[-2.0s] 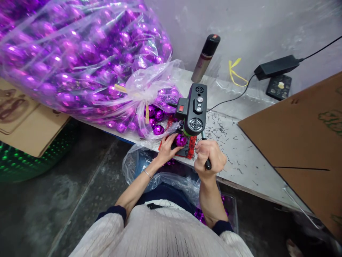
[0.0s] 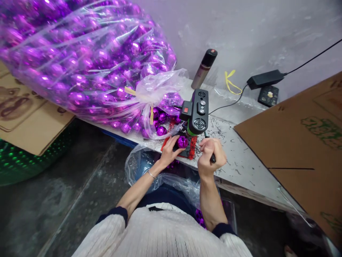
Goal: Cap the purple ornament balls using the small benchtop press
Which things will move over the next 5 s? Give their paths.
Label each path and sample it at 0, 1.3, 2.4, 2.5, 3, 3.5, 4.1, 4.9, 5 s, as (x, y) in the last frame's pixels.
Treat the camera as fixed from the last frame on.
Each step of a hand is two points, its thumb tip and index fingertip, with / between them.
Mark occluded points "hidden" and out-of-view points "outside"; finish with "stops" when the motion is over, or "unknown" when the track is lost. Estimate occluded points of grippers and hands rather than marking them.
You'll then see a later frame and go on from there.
black press lever handle: (212, 156) (206, 160) (205, 160) (205, 160) (199, 162) (197, 161) (205, 159) stops
purple ornament ball: (161, 131) (173, 147) (182, 141) (182, 140) (182, 141) (182, 141) (179, 158) hidden hidden
purple ornament ball: (162, 117) (162, 117) (162, 117) (162, 117) (162, 117) (162, 117) (162, 117) (163, 124) (164, 131)
left hand: (184, 150)/(180, 137) (172, 149)/(173, 140) (185, 147)/(181, 134) (185, 148)/(181, 134) (186, 149)/(181, 135) (186, 149)/(181, 135) (178, 166)/(178, 151) (168, 130)/(163, 117) (168, 134)/(161, 122)
right hand: (206, 145)/(198, 152) (201, 148)/(195, 153) (200, 148)/(195, 153) (200, 149)/(195, 154) (196, 154)/(190, 155) (194, 155)/(189, 156) (201, 148)/(194, 154) stops

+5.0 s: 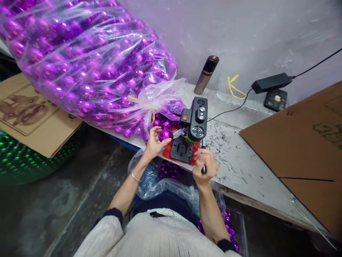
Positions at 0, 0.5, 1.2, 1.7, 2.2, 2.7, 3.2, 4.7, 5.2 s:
black press lever handle: (204, 167) (204, 167) (204, 167) (204, 168) (203, 169) (199, 169) (194, 166) (205, 167) (205, 167)
purple ornament ball: (166, 136) (173, 149) (182, 146) (185, 147) (184, 146) (184, 147) (184, 145) hidden hidden
purple ornament ball: hidden (166, 129) (166, 129) (166, 129) (166, 129) (166, 129) (166, 129) (177, 145) (182, 147)
left hand: (169, 139)/(162, 128) (179, 152)/(170, 138) (186, 151)/(182, 139) (187, 154)/(183, 140) (188, 152)/(184, 140) (188, 153)/(184, 140) (187, 151)/(184, 140) (180, 148)/(175, 135) (186, 153)/(183, 140)

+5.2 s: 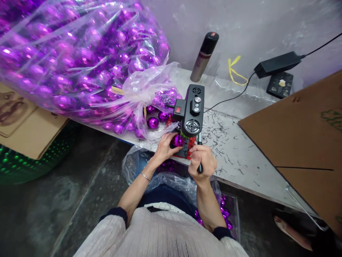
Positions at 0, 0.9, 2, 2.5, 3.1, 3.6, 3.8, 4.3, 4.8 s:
black press lever handle: (200, 166) (194, 165) (197, 165) (202, 165) (206, 164) (205, 165) (205, 166) (195, 166) (195, 166)
purple ornament ball: (153, 124) (153, 124) (153, 122) (165, 131) (177, 136) (180, 141) stops
left hand: (182, 147)/(178, 134) (184, 147)/(179, 133) (160, 120)/(153, 117) (162, 128)/(160, 124) (178, 143)/(172, 131) (182, 149)/(177, 135) stops

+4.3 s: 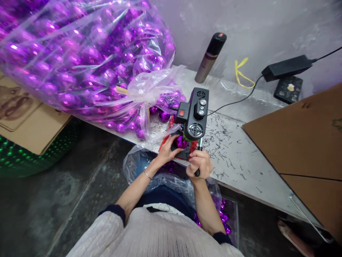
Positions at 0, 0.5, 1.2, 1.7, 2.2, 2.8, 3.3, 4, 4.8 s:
black press lever handle: (197, 170) (196, 169) (207, 168) (200, 169) (200, 169) (210, 167) (207, 169) (196, 169) (207, 165)
purple ornament ball: (182, 142) (182, 142) (181, 145) (175, 189) hidden hidden hidden hidden hidden
purple ornament ball: (165, 116) (165, 116) (165, 116) (165, 116) (164, 118) (176, 140) (182, 142) stops
left hand: (183, 149)/(179, 135) (183, 149)/(179, 136) (182, 152)/(178, 138) (169, 134)/(168, 122) (169, 122)/(162, 111) (179, 145)/(173, 133) (186, 148)/(181, 134) stops
right hand: (194, 160)/(189, 161) (193, 161)/(187, 161) (200, 155)/(193, 159) (196, 157)/(190, 162) (196, 156)/(190, 162) (204, 151)/(196, 156) (201, 154)/(194, 159) (195, 161)/(188, 161) (202, 153)/(194, 156)

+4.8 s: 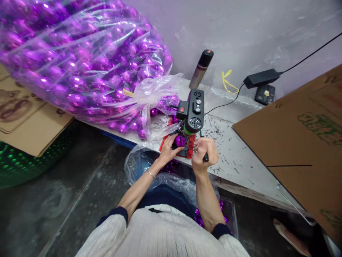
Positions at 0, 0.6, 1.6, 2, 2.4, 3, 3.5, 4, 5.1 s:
black press lever handle: (205, 155) (198, 158) (204, 156) (204, 156) (203, 157) (196, 161) (192, 159) (201, 158) (199, 158)
purple ornament ball: (154, 112) (153, 112) (167, 136) (177, 137) (181, 139) (181, 139) (181, 140) (178, 164) hidden
left hand: (183, 148)/(178, 135) (160, 123)/(160, 117) (165, 134)/(165, 129) (179, 142)/(173, 132) (183, 146)/(178, 134) (184, 147)/(178, 135) (183, 147)/(178, 134) (178, 173)/(181, 161) unknown
right hand: (200, 144)/(193, 148) (195, 148)/(190, 153) (199, 144)/(193, 150) (199, 145)/(193, 150) (198, 145)/(192, 151) (193, 153)/(188, 155) (192, 153)/(187, 156) (197, 147)/(191, 152) (195, 148)/(190, 153)

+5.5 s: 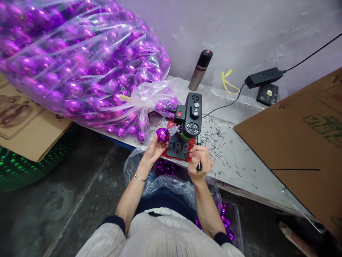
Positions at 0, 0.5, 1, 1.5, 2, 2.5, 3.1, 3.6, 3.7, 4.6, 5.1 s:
black press lever handle: (199, 164) (206, 162) (208, 159) (207, 161) (196, 165) (195, 166) (194, 164) (206, 158) (201, 163) stops
purple ornament ball: (163, 135) (175, 141) (177, 142) (180, 144) (180, 144) (180, 143) (180, 143) (177, 145) (174, 162) hidden hidden
purple ornament ball: hidden hidden hidden hidden hidden hidden hidden hidden hidden (158, 114) (159, 137)
left hand: (157, 132)/(166, 135) (177, 145)/(172, 136) (179, 148)/(174, 137) (182, 150)/(179, 138) (182, 149)/(179, 137) (183, 150)/(179, 137) (182, 149)/(179, 137) (180, 153)/(175, 140) (177, 169)/(174, 155) (166, 112)/(161, 110) (162, 138)/(157, 128)
right hand: (194, 152)/(189, 158) (199, 148)/(193, 155) (202, 145)/(195, 152) (200, 147)/(194, 154) (193, 156)/(188, 159) (192, 158)/(187, 159) (192, 157)/(187, 159) (200, 147)/(193, 154) (198, 150)/(191, 156) (195, 153)/(187, 158) (196, 152)/(189, 158)

